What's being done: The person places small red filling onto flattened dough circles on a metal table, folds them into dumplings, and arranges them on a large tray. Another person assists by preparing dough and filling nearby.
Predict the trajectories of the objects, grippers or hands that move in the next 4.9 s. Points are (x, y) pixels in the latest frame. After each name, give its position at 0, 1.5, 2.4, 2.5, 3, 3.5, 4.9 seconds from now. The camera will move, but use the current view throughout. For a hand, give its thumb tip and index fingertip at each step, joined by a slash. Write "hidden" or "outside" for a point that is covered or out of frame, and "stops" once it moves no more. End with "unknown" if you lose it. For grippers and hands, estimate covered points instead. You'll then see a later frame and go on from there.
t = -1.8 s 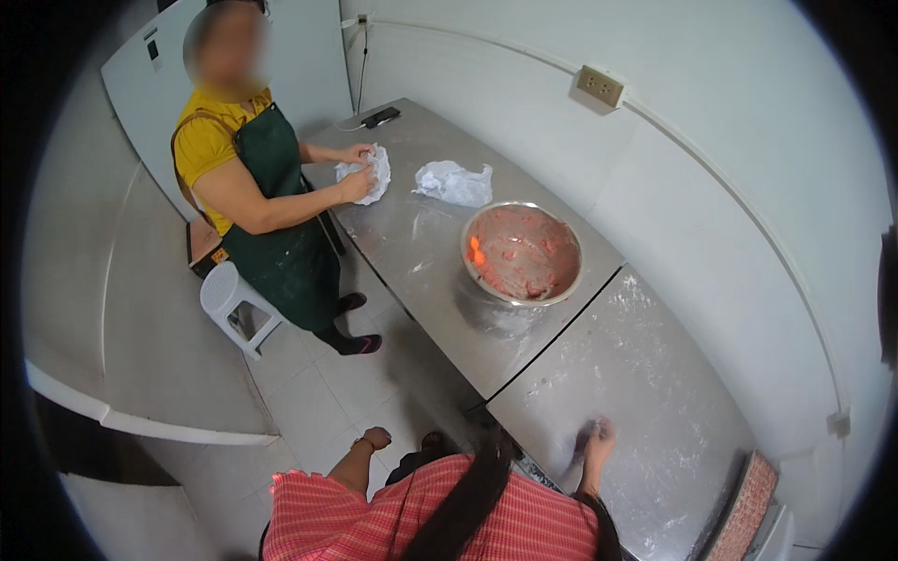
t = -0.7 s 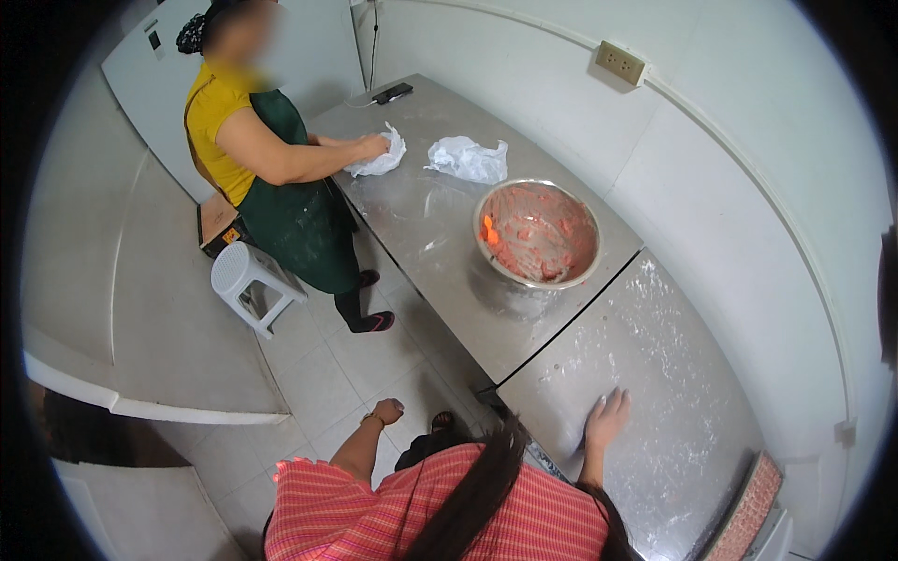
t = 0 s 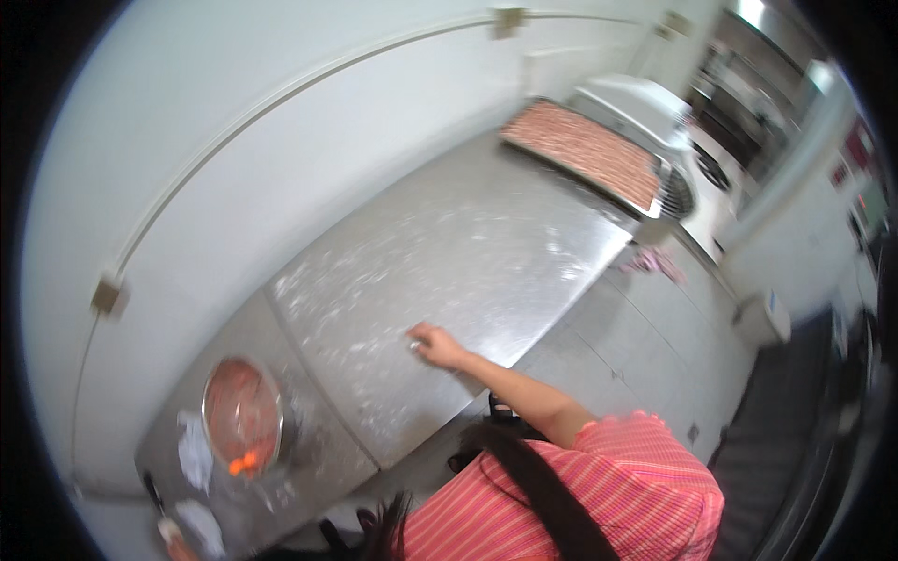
left hand: (400, 494)/(401, 497) (572, 361)/(569, 366) (672, 387)/(665, 396) (674, 387)/(668, 397) (666, 372)/(658, 379) (641, 364)/(635, 370) (485, 352)/(478, 351)
right hand: (417, 349)/(407, 336) (657, 190)/(651, 186) (648, 189)/(641, 189) (649, 190)/(642, 191) (647, 194)/(640, 197) (643, 179)/(634, 176) (546, 253)/(535, 240)

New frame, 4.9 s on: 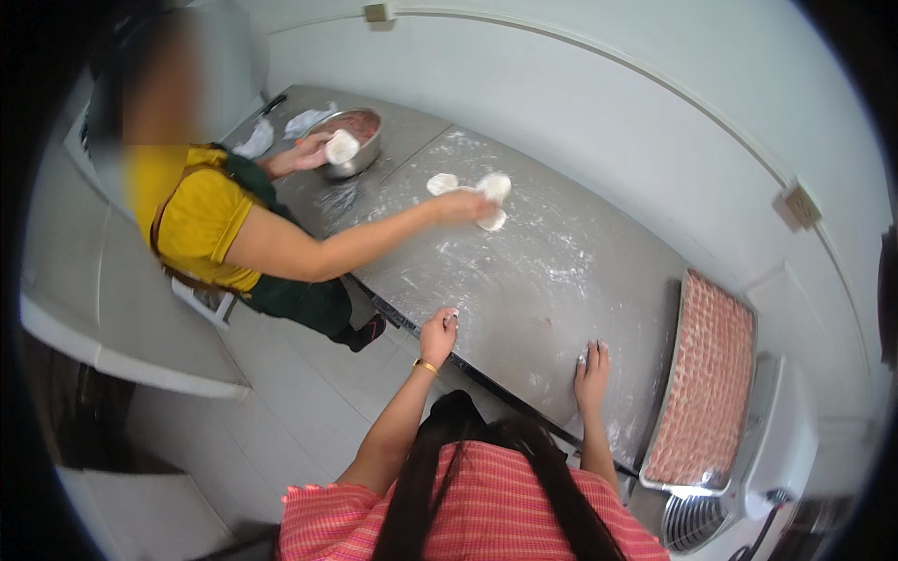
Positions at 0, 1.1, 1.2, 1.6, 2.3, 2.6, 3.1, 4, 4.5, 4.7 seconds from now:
left hand: (453, 320)/(453, 314) (474, 316)/(471, 306) (471, 315)/(467, 305) (471, 314)/(466, 305) (470, 314)/(466, 307) (471, 315)/(466, 307) (469, 313)/(462, 305) (405, 368)/(393, 359) (402, 515)/(390, 508) (423, 523)/(413, 516)
right hand: (582, 363)/(593, 345) (608, 387)/(626, 378) (607, 386)/(625, 377) (606, 386)/(624, 377) (606, 386)/(623, 377) (607, 387)/(624, 378) (606, 388)/(624, 377) (684, 455)/(693, 442) (719, 486)/(730, 475) (714, 482)/(721, 471)

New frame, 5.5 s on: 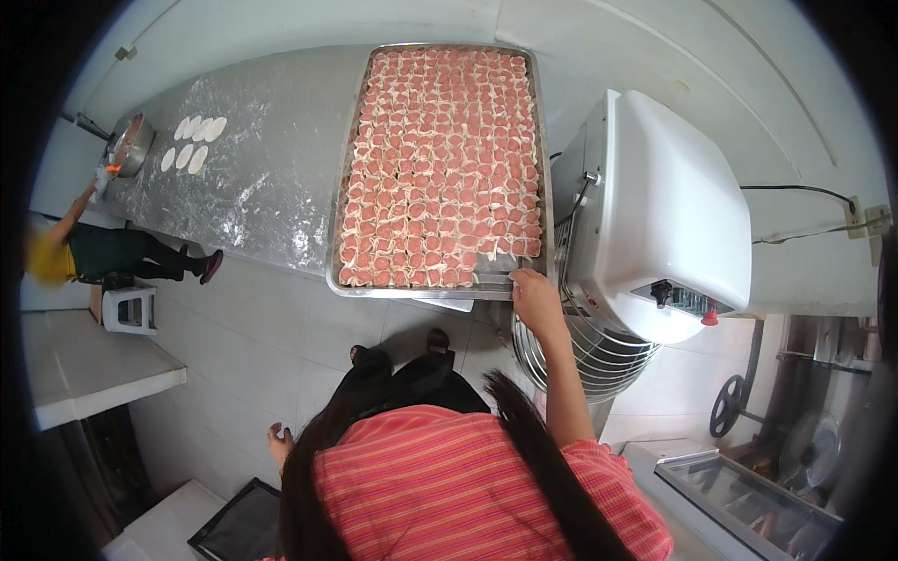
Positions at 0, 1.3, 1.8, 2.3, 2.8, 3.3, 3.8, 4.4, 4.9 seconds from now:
left hand: (284, 429)/(277, 423) (287, 434)/(279, 428) (289, 436)/(282, 430) (289, 437)/(282, 431) (290, 438)/(285, 434) (292, 445)/(283, 440) (292, 446)/(283, 441) (306, 467)/(298, 462) (299, 455)/(292, 449)
right hand: (520, 286)/(515, 277) (526, 278)/(523, 273) (525, 279)/(522, 276) (524, 279)/(523, 280) (522, 279)/(524, 279) (513, 280)/(515, 278) (363, 228)/(362, 199) (383, 227)/(387, 199) (403, 222)/(415, 205)

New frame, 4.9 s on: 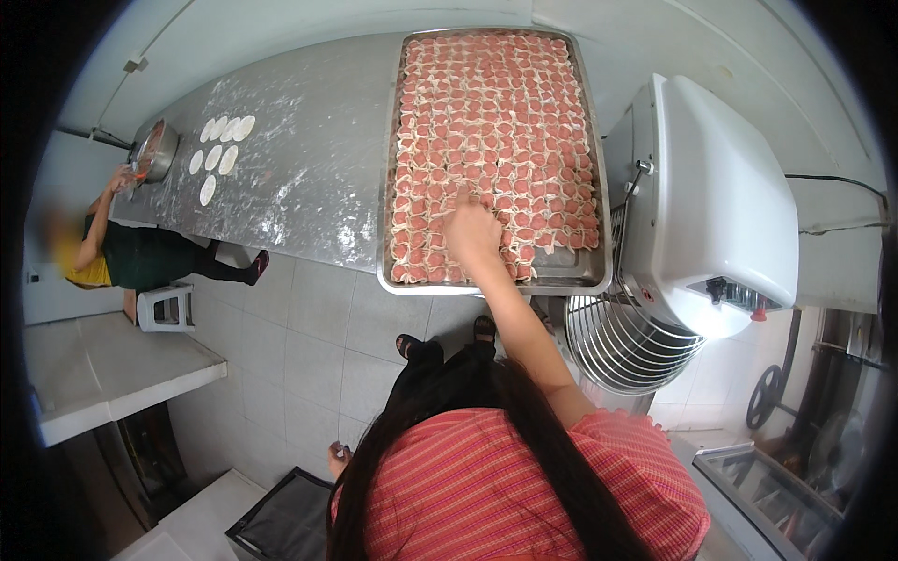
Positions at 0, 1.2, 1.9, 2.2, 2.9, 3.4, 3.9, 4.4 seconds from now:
left hand: (344, 449)/(338, 442) (338, 436)/(331, 431) (332, 430)/(325, 424) (324, 415)/(319, 412) (251, 306)/(247, 300) (208, 237)/(207, 233) (198, 211)/(198, 209) (203, 201)/(201, 198)
right hand: (453, 215)/(465, 197) (525, 207)/(544, 197) (558, 219)/(572, 193) (496, 264)/(498, 233) (396, 280)/(394, 261) (337, 211)/(335, 187) (339, 202)/(351, 179) (345, 209)/(353, 183)

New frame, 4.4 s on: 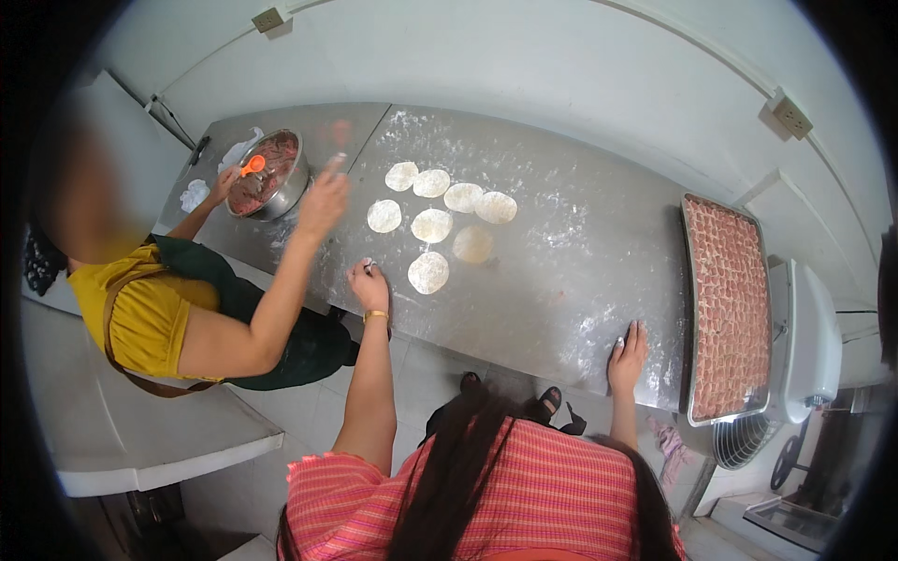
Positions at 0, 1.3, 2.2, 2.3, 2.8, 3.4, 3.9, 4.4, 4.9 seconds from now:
round dough wrapper with red filling: (401, 175) (530, 255) (571, 326) (577, 328) (576, 339) (570, 344) (572, 349) (568, 344) (583, 332)
left hand: (373, 267)/(367, 262) (506, 249)/(520, 241) (559, 327)/(559, 321) (563, 332)/(563, 324) (564, 346)/(563, 336) (567, 353)/(568, 340) (570, 350)/(565, 338) (566, 351)/(567, 337) (575, 318)/(585, 325)
right hand: (621, 344)/(636, 323) (561, 286)/(554, 282) (574, 339)/(579, 328) (577, 345)/(583, 332) (578, 351)/(585, 327) (578, 353)/(578, 338) (583, 357)/(584, 339) (574, 358)/(577, 334) (583, 344)/(588, 327)

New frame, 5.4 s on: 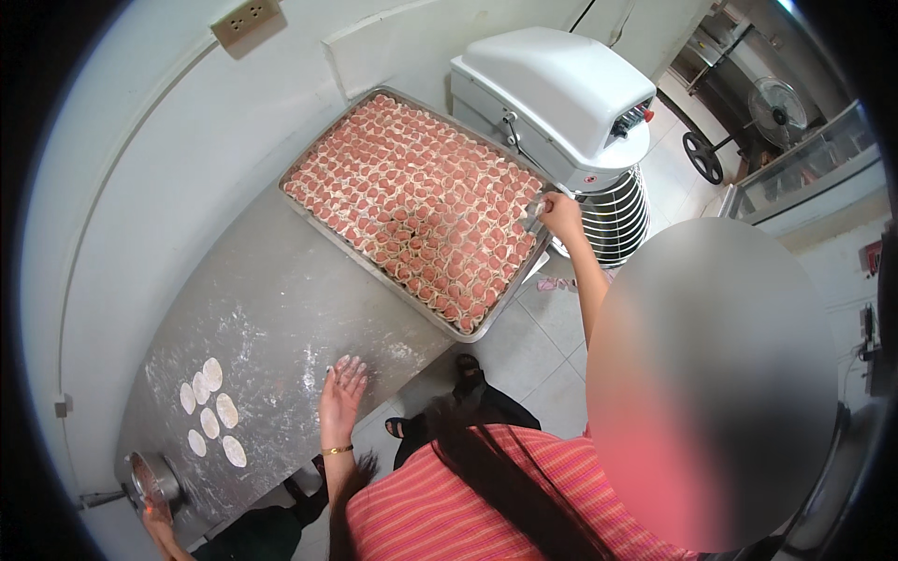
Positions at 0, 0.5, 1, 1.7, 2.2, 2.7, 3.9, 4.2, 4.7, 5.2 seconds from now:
round dough wrapper with red filling: (187, 397) (187, 397) (187, 397) (187, 397) (198, 387) (228, 379) (292, 387) (300, 390) (301, 391) (294, 394)
left hand: (329, 369)/(345, 358) (331, 394)/(345, 383) (337, 418)/(349, 406) (245, 449)/(246, 447) (196, 395)/(195, 395) (229, 389)/(224, 387) (295, 397)/(289, 391) (306, 395)/(295, 387) (311, 396)/(302, 387) (308, 399)/(299, 393)
right hand: (543, 211)/(541, 201) (528, 225)/(525, 221) (532, 227)/(530, 208) (497, 195)/(491, 181) (333, 351)/(319, 343) (246, 373)/(246, 371) (315, 384)/(306, 367) (313, 386)/(301, 378) (316, 385)/(303, 377) (312, 392)/(297, 389)

